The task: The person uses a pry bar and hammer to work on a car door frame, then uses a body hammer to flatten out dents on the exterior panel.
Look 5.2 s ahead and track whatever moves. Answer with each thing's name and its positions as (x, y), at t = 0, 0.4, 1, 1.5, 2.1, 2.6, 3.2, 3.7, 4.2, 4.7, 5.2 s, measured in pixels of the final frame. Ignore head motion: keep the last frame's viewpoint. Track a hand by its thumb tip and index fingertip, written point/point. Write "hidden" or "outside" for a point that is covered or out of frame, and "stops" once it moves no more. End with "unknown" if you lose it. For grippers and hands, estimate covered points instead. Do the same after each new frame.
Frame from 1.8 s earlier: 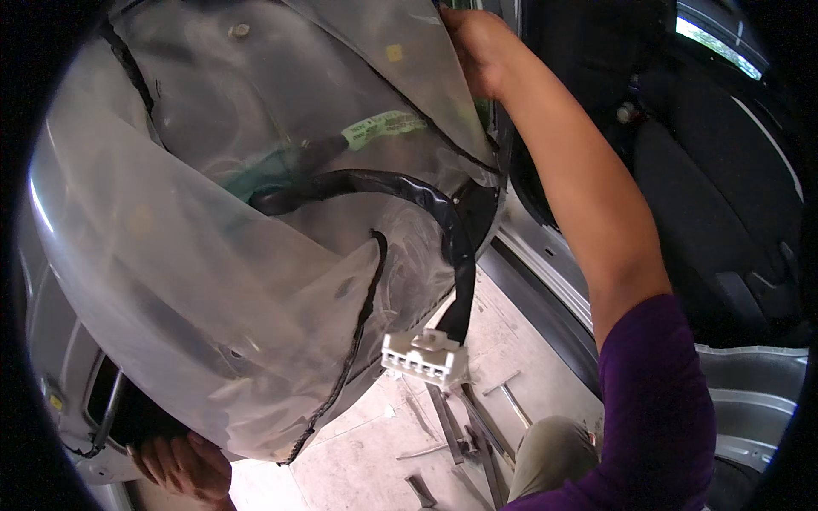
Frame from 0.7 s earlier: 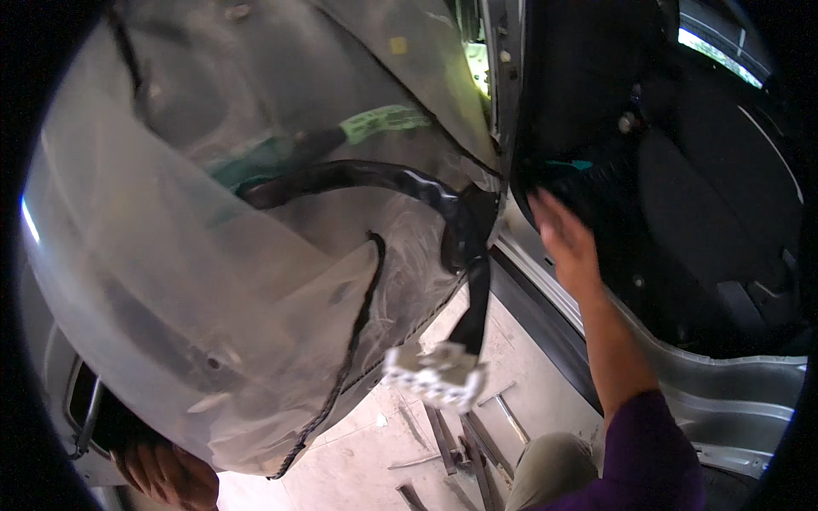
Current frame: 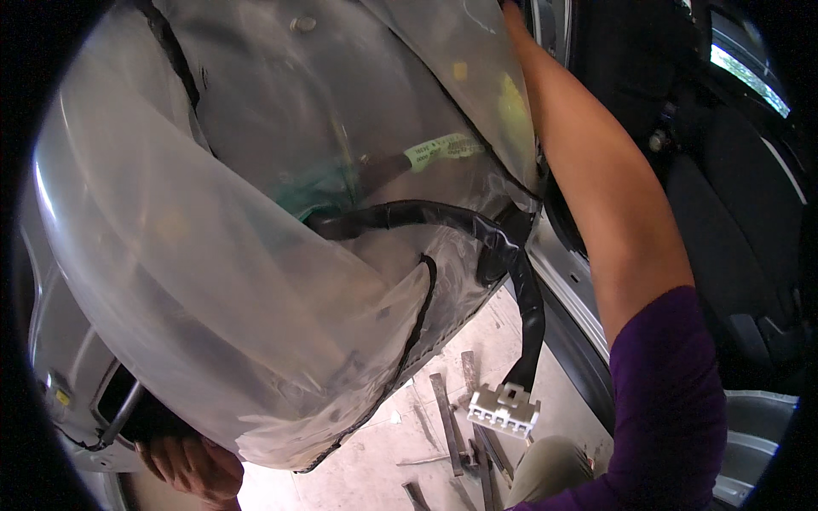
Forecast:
long curved steel pry bar: (487, 483) (487, 483) (487, 483) (487, 483) (487, 483) (487, 483) (515, 498) (511, 488) (524, 497) outside (497, 491)
left hand: (199, 441)/(181, 430) (204, 435)/(194, 437) (202, 430)/(188, 421) (194, 422)/(185, 429) (189, 435)/(173, 428) (240, 484)/(227, 472) outside outside (389, 509)/(385, 506) (488, 508)/(485, 501) outside/(483, 495)
right hand: (495, 0)/(473, 10) (495, 11)/(481, 22) (492, 17)/(479, 28) (497, 17)/(453, 31) (508, 372)/(501, 370) (494, 448)/(498, 443) (481, 482)/(493, 467) (480, 480)/(489, 466) (471, 456)/(479, 448) (459, 470)/(463, 468) (473, 484)/(478, 478)

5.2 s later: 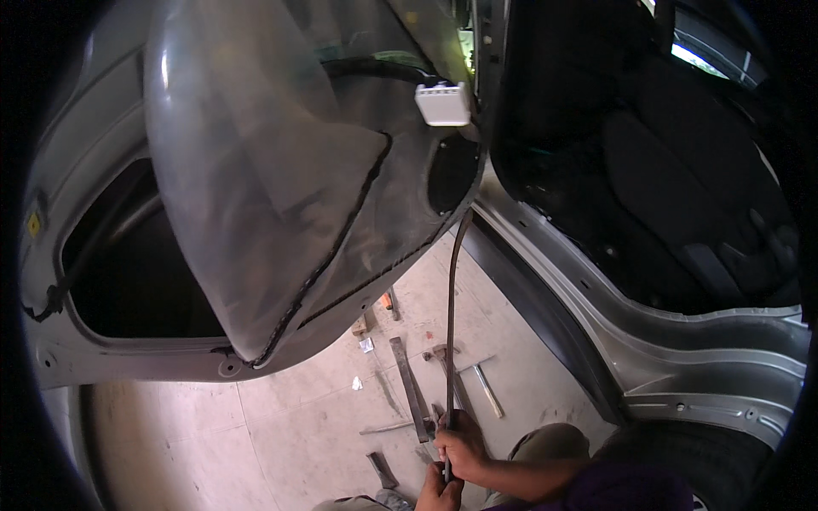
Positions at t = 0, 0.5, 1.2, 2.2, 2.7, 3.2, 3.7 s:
long curved steel pry bar: (450, 351) (492, 311) (488, 263) (491, 183) (477, 174) (501, 194) (511, 186)
claw hammer: (461, 393) (461, 393) (461, 393) (461, 393) (461, 393) (461, 393) (451, 369)
left hand: (457, 472)/(450, 454) (466, 475)/(457, 446) (528, 405)/(521, 391) (535, 282)/(541, 300) (516, 271)/(517, 284) (522, 257)/(512, 269) (532, 272)/(536, 289)
right hand: (438, 434)/(442, 429) (450, 431)/(458, 396) (495, 353)/(496, 308) (490, 212)/(485, 177) (467, 190)/(465, 178) (457, 365)/(459, 365) (448, 402)/(453, 403)

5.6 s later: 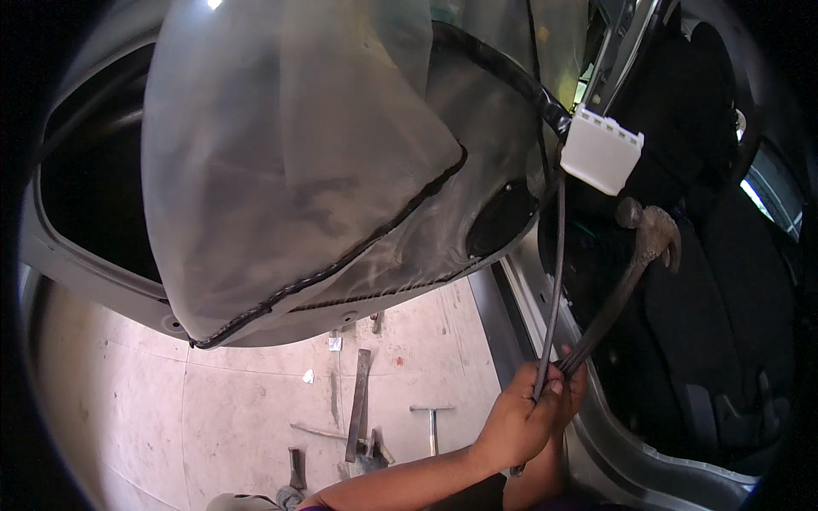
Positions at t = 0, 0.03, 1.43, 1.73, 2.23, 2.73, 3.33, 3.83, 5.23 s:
long curved steel pry bar: (559, 262) (558, 260) (553, 236) (560, 239) (559, 229) (563, 225) (556, 224) (531, 237) (548, 236)
claw hammer: (613, 304) (613, 305) (598, 298) (619, 289) (654, 233) (626, 189) (649, 198) (623, 201) (616, 322)
left hand: (557, 385)/(553, 379) (556, 385)/(552, 379) (542, 348)/(543, 341) (552, 351)/(553, 346) (559, 355)/(560, 349) (559, 358)/(560, 351) (551, 358)/(553, 346) (521, 368)/(526, 354) (523, 383)/(527, 370)
right hand: (560, 371)/(558, 351) (560, 371)/(558, 351) (556, 363)/(557, 336) (583, 349)/(584, 315) (648, 240)/(650, 221) (622, 179)/(628, 159) (653, 193)/(660, 176) (625, 191)/(634, 173) (630, 311)/(639, 291)

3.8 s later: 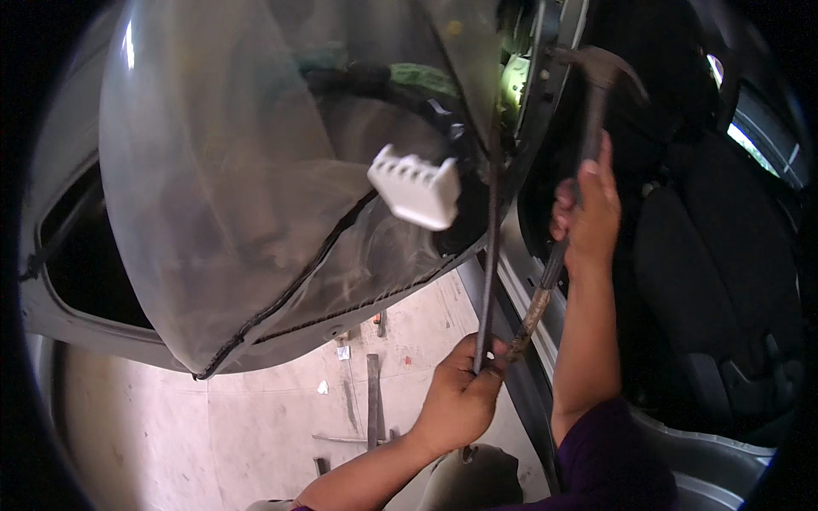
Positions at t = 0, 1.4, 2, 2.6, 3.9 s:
long curved steel pry bar: (493, 230) (515, 224) (512, 211) (515, 253) (508, 212)
claw hammer: (582, 179) (603, 301) (594, 297) (594, 263) (675, 216)
left hand: (500, 361)/(504, 347) (509, 374)/(513, 361) (510, 343)/(512, 338) (521, 346)/(523, 333) (515, 352)/(518, 336)
right hand: (588, 165)/(599, 142) (611, 290)/(624, 265) (607, 280)/(618, 258) (606, 262)/(613, 234) (690, 183)/(698, 168)

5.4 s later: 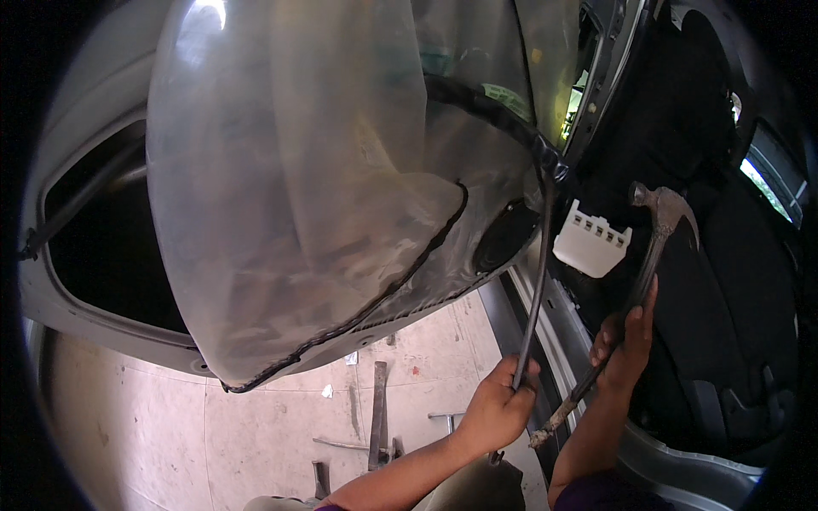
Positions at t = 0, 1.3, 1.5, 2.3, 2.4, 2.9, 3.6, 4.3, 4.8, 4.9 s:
long curved steel pry bar: (544, 255) (554, 248) (555, 243) (528, 242) (537, 249) (547, 277) (551, 243) (556, 232) (552, 240) (552, 241)
claw hammer: hidden (617, 217) (600, 211) (602, 216) (618, 228) (632, 292) (628, 284) (626, 234) (592, 202) (596, 202)
left hand: (531, 382)/(533, 371) (553, 373)/(558, 356) (553, 372)/(558, 356) (528, 377)/(533, 363) (530, 378)/(534, 365) (537, 389)/(539, 378) (535, 371)/(543, 359) (551, 371)/(554, 358) stops

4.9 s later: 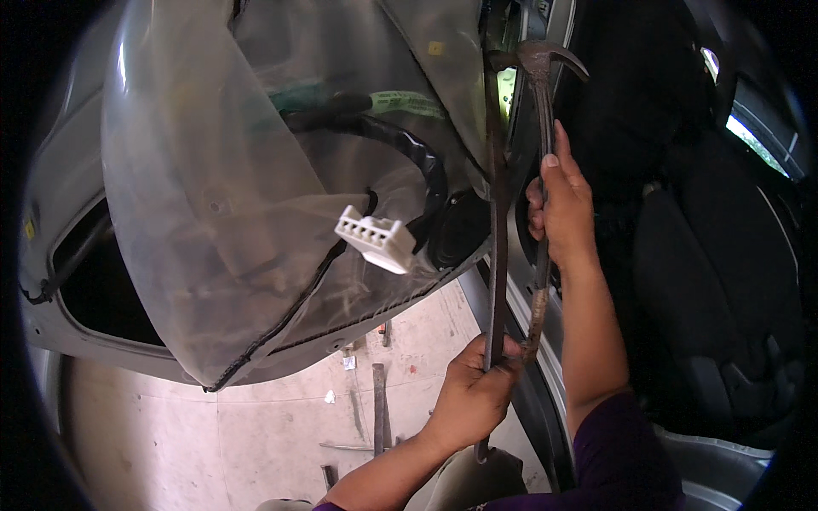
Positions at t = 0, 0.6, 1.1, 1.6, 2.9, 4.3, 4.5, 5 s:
long curved steel pry bar: (498, 230) (481, 246) (505, 266) (505, 256) (497, 247) (514, 278) (514, 269) (517, 272)
claw hammer: (547, 181) (554, 194) (588, 282) (584, 286) (541, 202) (604, 278) (602, 277) (591, 267)
left hand: (512, 365)/(516, 351) (489, 378)/(495, 363) (512, 388)/(512, 376) (510, 390)/(512, 378) (513, 386)/(514, 374) (521, 395)/(521, 385) (518, 394)/(520, 387) (519, 389)/(523, 376)
right hand: (547, 158)/(556, 131) (556, 181)/(564, 151) (593, 274)/(603, 248) (592, 278)/(600, 252) (540, 184)/(549, 156) (614, 261)/(626, 240) (610, 260)/(622, 237) (601, 252)/(611, 227)

